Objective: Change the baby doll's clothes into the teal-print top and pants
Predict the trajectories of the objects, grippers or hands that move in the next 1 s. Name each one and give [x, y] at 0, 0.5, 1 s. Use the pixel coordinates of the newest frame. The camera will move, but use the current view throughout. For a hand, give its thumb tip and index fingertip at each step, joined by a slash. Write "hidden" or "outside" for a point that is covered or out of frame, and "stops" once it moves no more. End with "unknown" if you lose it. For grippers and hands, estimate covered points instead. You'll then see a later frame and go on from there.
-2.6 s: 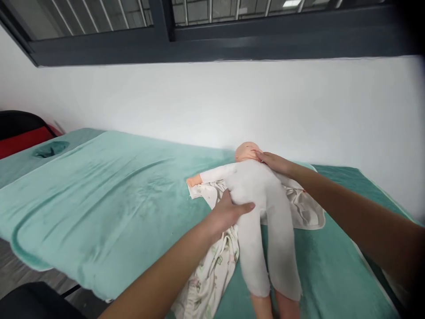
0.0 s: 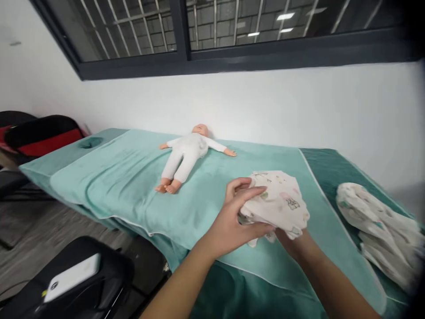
floral-print baby pants: [276, 202] [171, 215] hidden
left hand: [267, 220]/[260, 186] [156, 222]/[144, 210] unknown

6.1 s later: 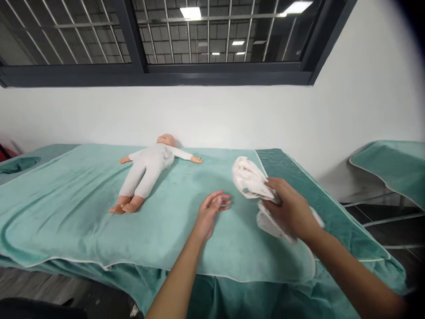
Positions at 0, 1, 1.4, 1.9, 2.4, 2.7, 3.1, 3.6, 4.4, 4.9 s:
teal-print baby top: [254, 184] [222, 211] [224, 211] [226, 208] [227, 209] [228, 209] [224, 208] [218, 206] [231, 203] [229, 201]
teal-print baby pants: [286, 222] [267, 199] [255, 226] [314, 207] [301, 200] [315, 206] stops
left hand: [220, 199]/[222, 193] [199, 191]/[208, 185] [199, 191]/[206, 186] [198, 191]/[203, 184] [199, 191]/[204, 185] [201, 191]/[205, 184] [201, 178]/[206, 181] [220, 176]/[218, 181] [203, 190]/[197, 187] [188, 183]/[175, 190]
right hand: [265, 198]/[262, 187] [279, 183]/[278, 175] [252, 229]/[255, 218] [312, 208]/[321, 199] [297, 198]/[304, 194] [280, 211]/[280, 193] [263, 217]/[262, 198] [233, 179]/[237, 176] [284, 171]/[273, 170] [289, 178]/[284, 175]

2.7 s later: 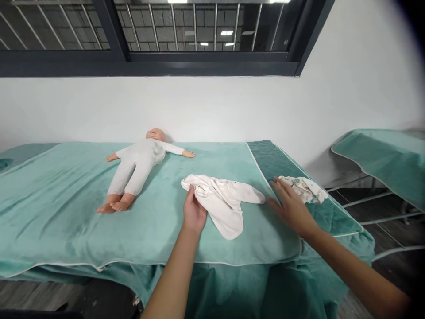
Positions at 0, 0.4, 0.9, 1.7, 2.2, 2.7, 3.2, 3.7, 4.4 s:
teal-print baby top: [221, 200] [217, 199] [210, 196] [224, 193] [221, 192] [217, 204] [209, 199] [213, 198] [215, 193]
left hand: [194, 185]/[198, 178] [193, 172]/[198, 174] [210, 165]/[209, 171] [195, 181]/[188, 179] [179, 175]/[166, 184] unknown
right hand: [271, 198]/[270, 182] [255, 205]/[253, 188] [225, 169]/[228, 165] [273, 159]/[262, 159] [277, 166]/[273, 164] [260, 170]/[253, 170] [223, 178]/[216, 172] [216, 179]/[221, 174] [223, 177]/[225, 163]

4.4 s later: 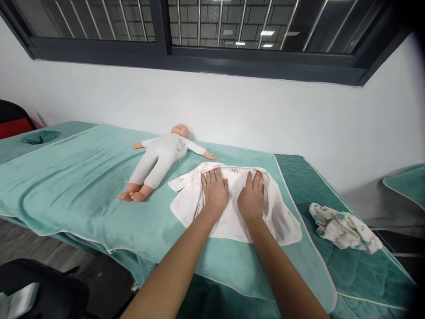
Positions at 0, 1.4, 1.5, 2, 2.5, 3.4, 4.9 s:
teal-print baby top: [233, 203] [235, 194] [234, 196] [233, 194] [234, 194] [234, 194] [227, 193]
left hand: [224, 179]/[217, 168] [225, 170]/[218, 163] [224, 171]/[217, 164] [223, 172]/[215, 165] [222, 172]/[215, 163] [229, 176]/[232, 174] [186, 189]/[183, 185]
right hand: [245, 187]/[250, 173] [248, 179]/[253, 168] [248, 180]/[252, 169] [242, 178]/[249, 168] [247, 177]/[248, 170] [242, 179]/[237, 177] [235, 180]/[233, 182]

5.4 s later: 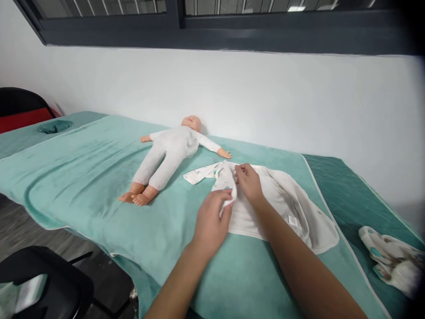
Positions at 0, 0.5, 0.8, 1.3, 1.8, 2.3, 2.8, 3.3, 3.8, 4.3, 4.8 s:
teal-print baby top: [259, 204] [253, 203] [253, 204] [254, 203] [255, 203] [255, 204] [256, 201] [260, 200] [258, 199] [251, 201] [252, 200]
left hand: [226, 204]/[230, 201] [216, 195]/[219, 185] [193, 169]/[195, 167] [214, 172]/[215, 167] [243, 214]/[242, 202] [242, 223]/[240, 221] [201, 198]/[191, 193] [197, 193]/[196, 193] [195, 202]/[190, 195] [229, 211]/[230, 213] [281, 193]/[279, 191]
right hand: [237, 165]/[236, 171] [241, 174]/[240, 171] [244, 176]/[244, 172] [246, 171]/[244, 171] [247, 174]/[246, 171] [243, 171]/[241, 168] [219, 170]/[216, 160] [222, 172]/[216, 165] [222, 173]/[217, 167] [272, 170]/[267, 164] [293, 187]/[296, 189]

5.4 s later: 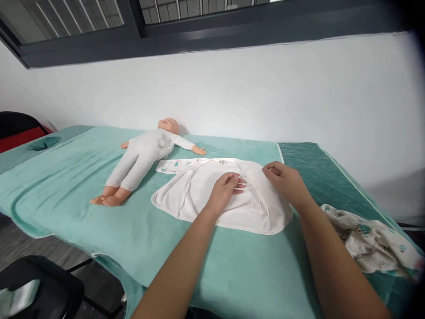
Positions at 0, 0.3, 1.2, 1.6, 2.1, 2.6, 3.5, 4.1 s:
teal-print baby top: [222, 195] [215, 194] [216, 193] [216, 192] [216, 191] [215, 191] [219, 191] [223, 192]
left hand: [240, 175]/[242, 178] [236, 173]/[239, 175] [237, 177]/[234, 170] [237, 177]/[235, 170] [237, 177]/[235, 170] [237, 178]/[235, 170] [278, 167]/[269, 161] [276, 227]/[280, 209]
right hand: [265, 170]/[262, 171] [253, 178]/[244, 177] [299, 167]/[300, 170] [284, 179]/[289, 183] [296, 175]/[305, 167] [302, 178]/[300, 166] [275, 169]/[270, 169] [273, 171]/[272, 167]

